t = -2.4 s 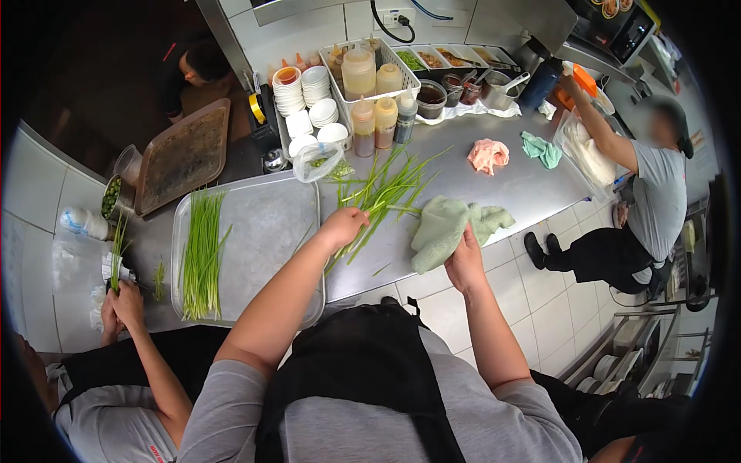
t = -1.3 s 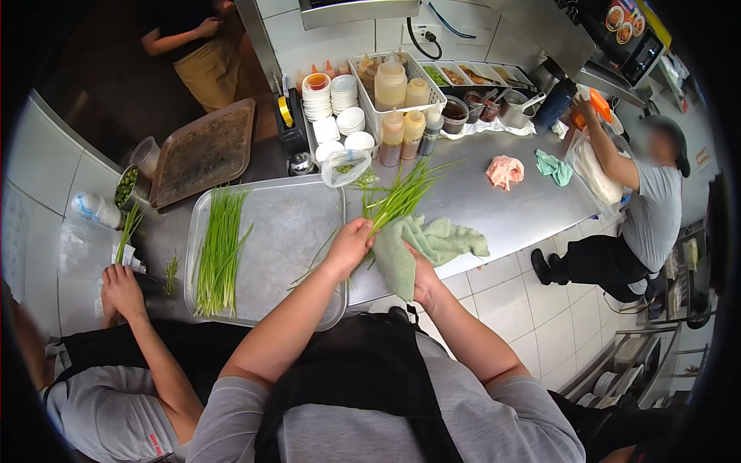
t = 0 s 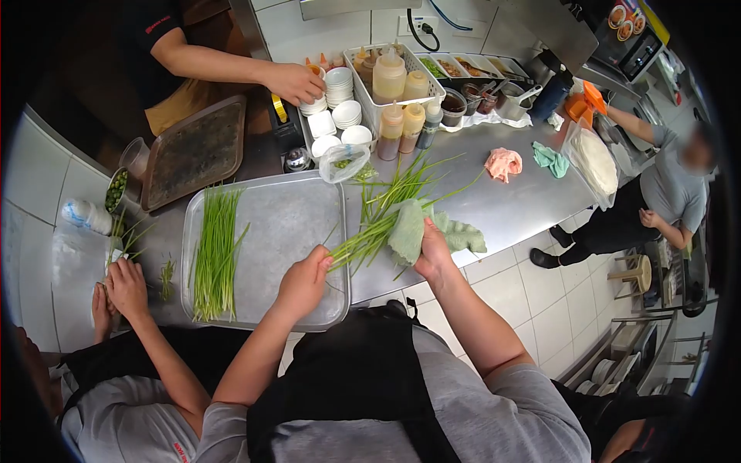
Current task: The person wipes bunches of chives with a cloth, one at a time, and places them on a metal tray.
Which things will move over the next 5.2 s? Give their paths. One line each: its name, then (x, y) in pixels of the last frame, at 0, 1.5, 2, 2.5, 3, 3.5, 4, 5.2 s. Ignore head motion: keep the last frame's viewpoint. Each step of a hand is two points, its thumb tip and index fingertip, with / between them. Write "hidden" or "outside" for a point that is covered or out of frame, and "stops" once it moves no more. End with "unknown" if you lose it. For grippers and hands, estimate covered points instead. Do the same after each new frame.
bunch of chives: (368, 238) (284, 176) (409, 193) (403, 203) (259, 207) (373, 181) (417, 175) (365, 227)
left hand: (329, 256)/(325, 259) (279, 205)/(291, 209) (389, 229)/(389, 223) (381, 253)/(373, 252) (253, 238)/(260, 243) (353, 206)/(356, 216) (386, 199)/(390, 206) (313, 252)/(314, 254)
right hand: (414, 211)/(408, 207) (435, 215)/(425, 214) (408, 234)/(396, 228) (410, 218)/(405, 218) (450, 199)/(438, 201) (433, 237)/(448, 225) (466, 213)/(435, 203) (432, 192)/(424, 186)

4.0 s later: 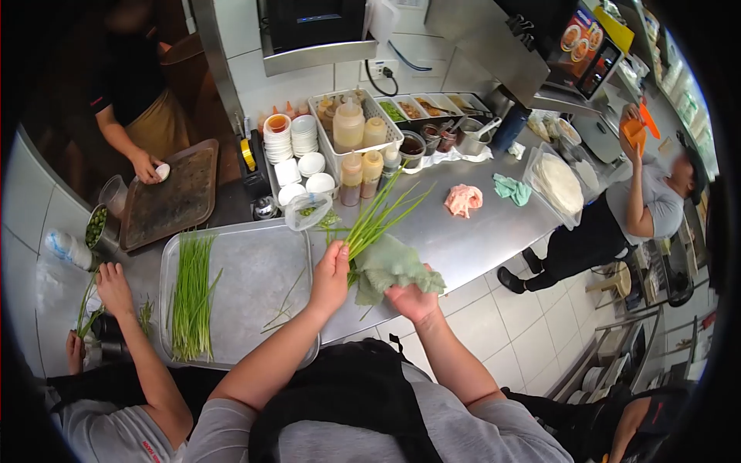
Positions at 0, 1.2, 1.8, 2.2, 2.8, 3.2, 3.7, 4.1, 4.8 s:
pale green cloth: (391, 267) (384, 260) (378, 271) (388, 273) (378, 278) stops
bunch of chives: (373, 222) (326, 273) (348, 238) (368, 239) (347, 239) (309, 216) (296, 200) (314, 212) (317, 230)
left hand: (345, 247)/(349, 252) (279, 297)/(281, 299) (324, 254)/(339, 253) (356, 286)/(361, 270) (357, 248)/(368, 257) (315, 208)/(330, 212) (316, 220)/(327, 203) (316, 228)/(333, 217) (323, 231)/(333, 231)
right hand: (421, 254)/(392, 247) (390, 236)/(382, 230) (384, 257)/(363, 253) (366, 263)/(361, 254) (351, 273)/(343, 263) (344, 277)/(338, 278) (356, 264)/(344, 268) (390, 253)/(361, 251) (374, 259)/(364, 246)

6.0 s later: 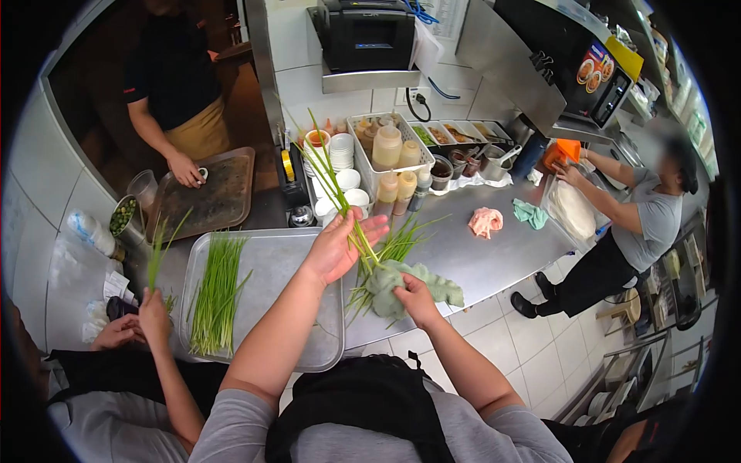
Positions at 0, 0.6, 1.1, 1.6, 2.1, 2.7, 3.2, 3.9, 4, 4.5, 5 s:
pale green cloth: (405, 286) (430, 288) (430, 288) (430, 288) (430, 288) (430, 288) (392, 284) (464, 262) (448, 270) stops
bunch of chives: (342, 206) (356, 201) (355, 201) (354, 229) (363, 248) (161, 247) (169, 295) hidden hidden hidden hidden
bunch of chives: (394, 247) (394, 247) (394, 247) (394, 247) (394, 247) (394, 247) (394, 247) (390, 255) (391, 256) (387, 260) (376, 263)
left hand: (351, 209)/(362, 215) (363, 209)/(376, 211) (369, 234)/(377, 231) (348, 259)/(357, 263) (330, 276)/(338, 286) (163, 274)/(164, 275) (214, 263)/(204, 248) (380, 286)/(371, 275) (380, 285)/(372, 276) (372, 270)/(364, 270) (361, 270)/(363, 276)
right hand: (394, 285)/(388, 276) (405, 253)/(386, 252) (386, 238)/(366, 242) (352, 240)/(337, 235) (380, 232)/(371, 228) (440, 275)/(434, 270) (406, 297)/(411, 279) (497, 241)/(483, 233) (471, 257)/(454, 255) (459, 259)/(455, 247) (457, 260)/(450, 256)

